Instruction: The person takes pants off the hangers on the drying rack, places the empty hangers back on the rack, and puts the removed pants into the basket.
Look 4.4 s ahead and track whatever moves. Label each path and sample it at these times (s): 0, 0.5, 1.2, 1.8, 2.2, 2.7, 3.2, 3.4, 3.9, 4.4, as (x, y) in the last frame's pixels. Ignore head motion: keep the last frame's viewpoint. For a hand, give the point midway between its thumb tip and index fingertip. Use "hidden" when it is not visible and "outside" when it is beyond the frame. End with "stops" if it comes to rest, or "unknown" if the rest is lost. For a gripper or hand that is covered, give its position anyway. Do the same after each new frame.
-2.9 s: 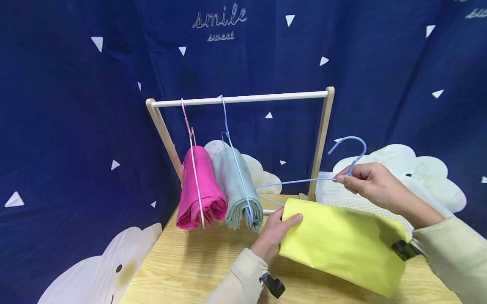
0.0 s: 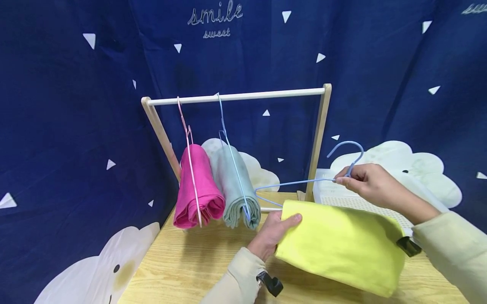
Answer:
yellow folded pants: (342, 245) (341, 242) (340, 239) (339, 236) (339, 236) (341, 236) (340, 235) (339, 236) (340, 236) (335, 234)

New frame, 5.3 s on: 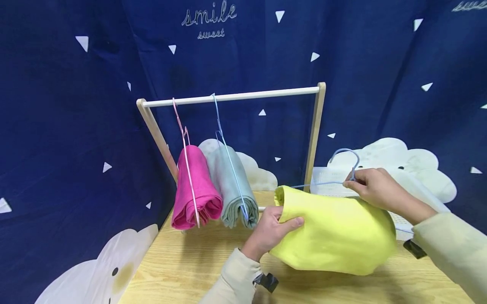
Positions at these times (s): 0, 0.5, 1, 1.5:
yellow folded pants: (334, 231) (331, 230) (327, 224) (326, 222)
blue wire hanger: (344, 183) (348, 181) (361, 180) (376, 181)
left hand: (305, 217) (298, 212) (295, 207) (295, 205)
right hand: (350, 188) (351, 185) (365, 185) (385, 188)

